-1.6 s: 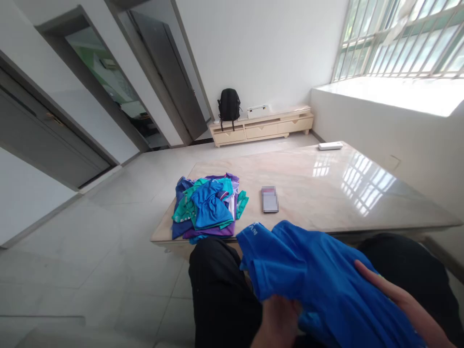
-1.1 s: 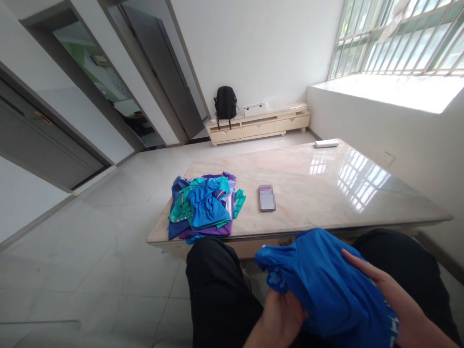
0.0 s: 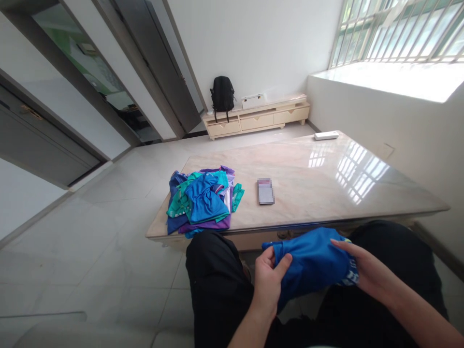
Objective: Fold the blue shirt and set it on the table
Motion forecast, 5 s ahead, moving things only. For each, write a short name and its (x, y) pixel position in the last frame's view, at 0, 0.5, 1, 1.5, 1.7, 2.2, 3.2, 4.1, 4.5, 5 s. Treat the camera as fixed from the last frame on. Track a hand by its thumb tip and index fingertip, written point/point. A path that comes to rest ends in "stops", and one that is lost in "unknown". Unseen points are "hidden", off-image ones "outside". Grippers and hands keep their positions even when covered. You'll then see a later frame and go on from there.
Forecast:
royal blue shirt: (310, 263) (297, 263) (306, 254) (302, 270) (308, 272) (315, 206) (307, 183) stops
left hand: (293, 254)/(291, 250) (277, 248)/(265, 237) (275, 255)/(277, 242) (277, 259)/(278, 258) (286, 272)/(284, 272) (291, 152)/(282, 161) (260, 201)/(258, 204) (203, 207)/(202, 201) (199, 206)/(201, 203) (229, 210)/(235, 212)
right hand: (327, 245)/(315, 243) (326, 246)/(324, 228) (333, 256)/(326, 236) (328, 255)/(327, 255) (338, 263)/(332, 262) (352, 149)/(350, 155) (330, 195)/(325, 195) (293, 248)/(287, 250) (293, 246)/(287, 247) (283, 247)/(277, 246)

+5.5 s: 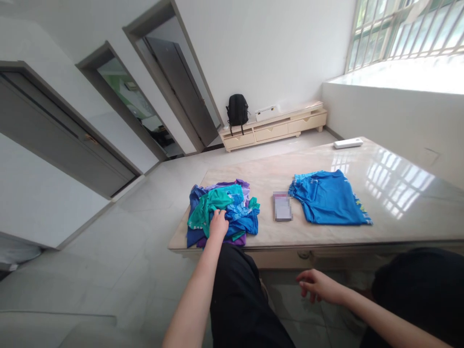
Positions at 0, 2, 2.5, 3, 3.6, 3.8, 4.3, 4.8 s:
green shirt with white lining: (209, 208) (337, 306) (333, 265) (311, 263) (307, 257) (305, 254) (309, 250) (307, 250)
light blue garment: (239, 220) (286, 315) (189, 203) (210, 208) stops
left hand: (225, 220)/(227, 213) (293, 318)/(303, 287) (194, 203)/(186, 199) (293, 276)/(288, 250) (295, 265)/(289, 267) (292, 259)/(287, 262) (289, 255)/(288, 259) (282, 249)/(285, 258)
right hand: (300, 287)/(295, 283) (326, 244)/(312, 245) (318, 237)/(304, 238) unknown

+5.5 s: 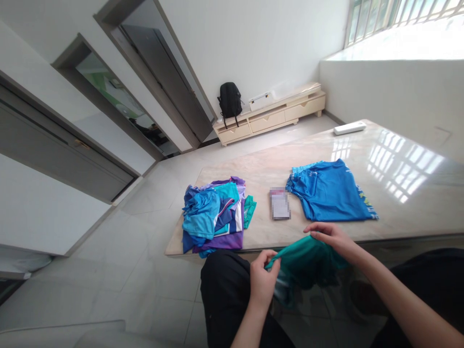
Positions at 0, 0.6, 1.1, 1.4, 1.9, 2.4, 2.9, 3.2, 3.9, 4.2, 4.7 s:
green shirt with white lining: (306, 263) (306, 262) (303, 267) (296, 280) (312, 259) (310, 255) (309, 254) (308, 260) (304, 261) stops
left hand: (278, 258)/(278, 259) (281, 254)/(281, 256) (286, 257)/(287, 265) (294, 266)/(294, 265) (288, 269)/(289, 275) (273, 252)/(274, 256) (270, 250)/(266, 267) (267, 245)/(259, 262) (265, 250)/(264, 251) (262, 246)/(264, 253) (266, 247)/(265, 256)
right hand: (309, 233)/(305, 233) (308, 232)/(309, 237) (300, 250)/(293, 241) (294, 269)/(291, 268) (315, 224)/(312, 226) (322, 218)/(322, 218) (321, 221)/(320, 222) (317, 233)/(313, 229) (321, 231)/(325, 237) (320, 228)/(332, 241) (315, 230)/(320, 237)

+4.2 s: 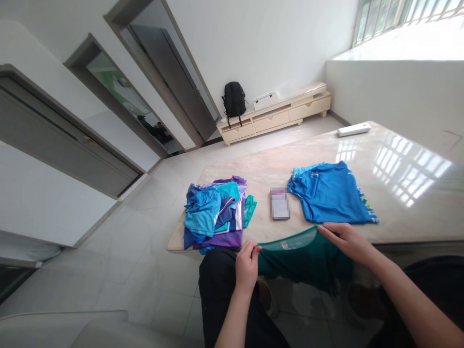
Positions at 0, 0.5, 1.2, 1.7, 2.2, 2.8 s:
green shirt with white lining: (301, 260) (298, 262) (299, 282) (299, 286) (301, 281) (297, 277)
left hand: (260, 245)/(262, 252) (264, 246)/(263, 255) (290, 263)/(286, 267) (290, 268)/(289, 268) (285, 258)/(287, 262) (276, 257)/(280, 258)
right hand: (318, 230)/(329, 242) (313, 231)/(319, 238) (288, 258)/(292, 268) (287, 262)/(288, 273) (295, 261)/(295, 254) (296, 261)/(298, 264)

